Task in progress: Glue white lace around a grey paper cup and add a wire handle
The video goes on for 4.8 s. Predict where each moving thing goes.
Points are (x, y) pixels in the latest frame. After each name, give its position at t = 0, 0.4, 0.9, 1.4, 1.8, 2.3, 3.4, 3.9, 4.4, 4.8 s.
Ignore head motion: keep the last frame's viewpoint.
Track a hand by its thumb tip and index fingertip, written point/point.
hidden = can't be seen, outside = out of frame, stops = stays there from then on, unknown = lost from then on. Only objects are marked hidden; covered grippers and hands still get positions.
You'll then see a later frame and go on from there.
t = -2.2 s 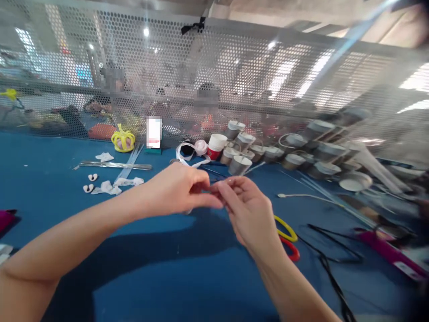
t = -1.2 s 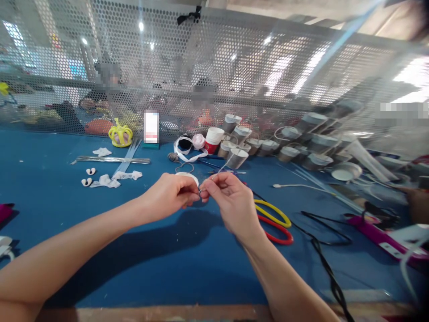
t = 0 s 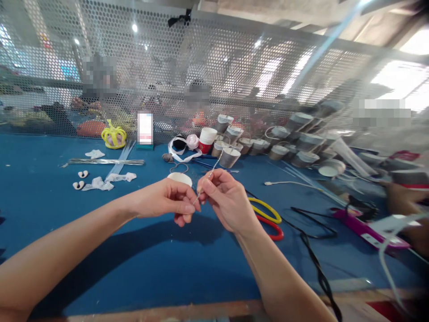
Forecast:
thin silver wire: (210, 174) (208, 174) (206, 183) (203, 183) (196, 190) (192, 193) (202, 183) (207, 178) stops
left hand: (200, 209)/(198, 211) (194, 208)/(191, 210) (194, 213)/(190, 211) (196, 197)/(194, 202) (196, 197)/(191, 203) (201, 196)/(193, 207) (201, 195)/(194, 206) (202, 196)/(198, 210) (201, 199)/(196, 210) (198, 203)/(194, 205)
right hand: (202, 179)/(208, 183) (199, 179)/(202, 182) (203, 174)/(204, 180) (200, 177)/(202, 182) (199, 178)/(200, 183) (193, 183)/(195, 189) (197, 178)/(198, 180) (196, 180)/(198, 182) (206, 171)/(207, 174) (198, 178)/(199, 181)

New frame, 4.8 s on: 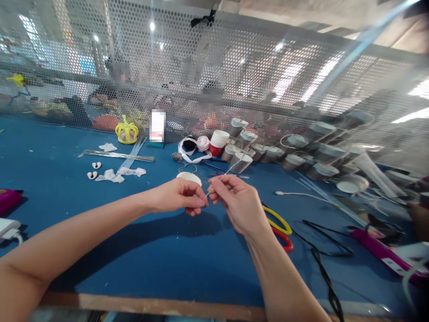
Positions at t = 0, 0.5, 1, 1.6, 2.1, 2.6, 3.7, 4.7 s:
grey paper cup with white inside: (189, 179) (189, 179) (189, 179) (191, 185) (169, 169) hidden hidden (161, 159)
thin silver wire: (221, 178) (222, 177) (223, 177) (225, 183) (215, 188) (191, 183) (191, 158) (195, 189)
blue hot glue gun: (242, 182) (242, 182) (242, 182) (242, 182) (242, 182) (242, 182) hidden (234, 180)
left hand: (210, 204)/(204, 205) (206, 203)/(202, 205) (204, 204)/(199, 205) (194, 202)/(197, 174) (174, 180)/(173, 154) (198, 157)/(195, 164) (193, 152)/(189, 158) (190, 189)/(194, 199)
right hand: (211, 179)/(211, 183) (211, 179)/(212, 185) (211, 179)/(213, 183) (229, 172)/(223, 170) (209, 184)/(207, 183) (181, 210)/(178, 203) (195, 162)/(194, 161) (238, 188)/(237, 186)

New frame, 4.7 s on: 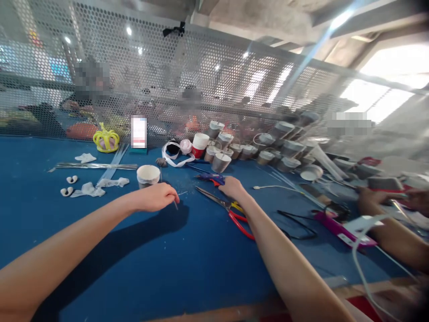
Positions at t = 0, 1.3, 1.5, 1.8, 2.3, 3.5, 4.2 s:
thin silver wire: (178, 194) (171, 179) (172, 179) (171, 179) (171, 180) (169, 191) (171, 189)
blue hot glue gun: (216, 180) (236, 187) (236, 187) (235, 188) (235, 188) (236, 183) (237, 183)
left hand: (174, 195)/(178, 205) (183, 177)/(179, 181) (182, 177)/(179, 181) (182, 177)/(178, 182) (183, 178)/(180, 183) (186, 178)/(186, 186) (184, 175)/(185, 183)
right hand: (220, 187)/(219, 186) (214, 190)/(227, 209) (215, 191)/(226, 212) (215, 190)/(227, 210) (216, 190)/(225, 205) (216, 187)/(219, 201) (217, 187)/(219, 197)

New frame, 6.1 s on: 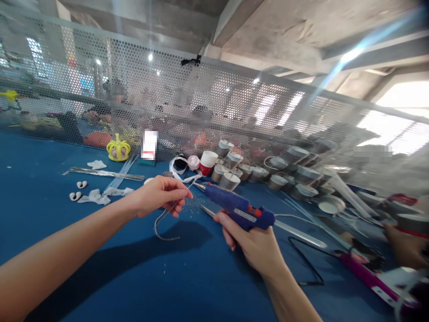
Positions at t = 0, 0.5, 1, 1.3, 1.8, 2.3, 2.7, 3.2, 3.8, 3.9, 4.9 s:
thin silver wire: (174, 202) (174, 203) (175, 205) (174, 203) (174, 200) (171, 197) (174, 197) (186, 216) (207, 216) (207, 218) (192, 210)
piece of twine: (156, 227) (156, 228) (156, 228) (156, 227) (155, 228) (153, 228) (154, 229) (157, 235) (167, 210) (167, 210) hidden
blue hot glue gun: (237, 207) (238, 208) (237, 208) (237, 207) (242, 200) (238, 194) (230, 205) (241, 219) stops
left hand: (190, 193)/(189, 199) (189, 194)/(189, 200) (191, 194)/(189, 201) (191, 192)/(189, 199) (188, 191)/(187, 197) (182, 192)/(180, 194) (185, 195)/(180, 196) (197, 203)/(189, 205) (168, 242)/(168, 242) (169, 239)/(169, 240) (187, 202)/(183, 203)
right hand: (219, 211)/(216, 221) (219, 209)/(217, 220) (218, 211)/(216, 222) (218, 211)/(217, 223) (223, 207)/(221, 207) (233, 196)/(237, 205) (234, 207)/(241, 219) (188, 209)/(187, 208) (201, 209)/(201, 209) (200, 210)/(199, 209) (194, 211)/(193, 211)

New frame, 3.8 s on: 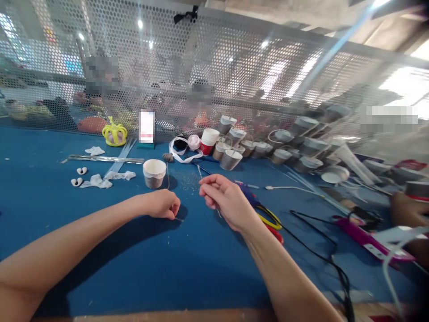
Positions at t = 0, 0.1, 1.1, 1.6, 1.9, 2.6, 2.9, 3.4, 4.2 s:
thin silver wire: (208, 191) (208, 194) (193, 186) stops
left hand: (172, 218)/(172, 218) (173, 215)/(173, 217) (187, 179)/(182, 181) (187, 179)/(182, 182) (186, 179)/(181, 181) stops
right hand: (202, 185)/(202, 185) (201, 186)/(200, 186) (194, 187)/(194, 188) (191, 191)/(192, 191) (193, 188)/(194, 192) (191, 189)/(191, 192) (191, 190)/(191, 192) (189, 190)/(190, 193) (193, 188)/(193, 195)

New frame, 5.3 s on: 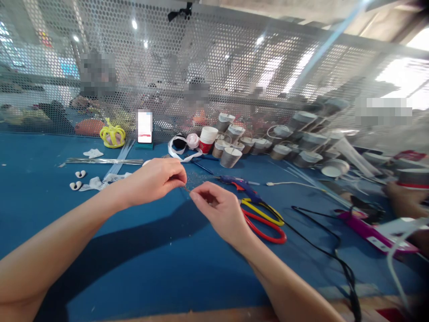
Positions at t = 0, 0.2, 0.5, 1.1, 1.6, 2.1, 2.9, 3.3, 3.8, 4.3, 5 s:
thin silver wire: (188, 191) (191, 187) (191, 188) (193, 187) (192, 189) (191, 191) (190, 193) (197, 186) (190, 193) (198, 186) (196, 186)
left hand: (184, 181)/(182, 186) (184, 184)/(183, 188) (182, 185)/(183, 189) (186, 185)/(184, 188) (187, 190)/(185, 194) (188, 186)/(183, 190) (188, 185)/(185, 188) (196, 191)/(192, 195) (189, 184)/(185, 188) (196, 193)/(192, 198) (195, 192)/(189, 197)
right hand: (192, 193)/(191, 199) (194, 189)/(194, 195) (196, 189)/(195, 195) (196, 189)/(196, 195) (199, 194)/(194, 198) (194, 192)/(194, 199) (195, 195)/(193, 202) (200, 185)/(200, 191) (196, 195)/(194, 202) (202, 186)/(201, 192) (198, 187)/(198, 192)

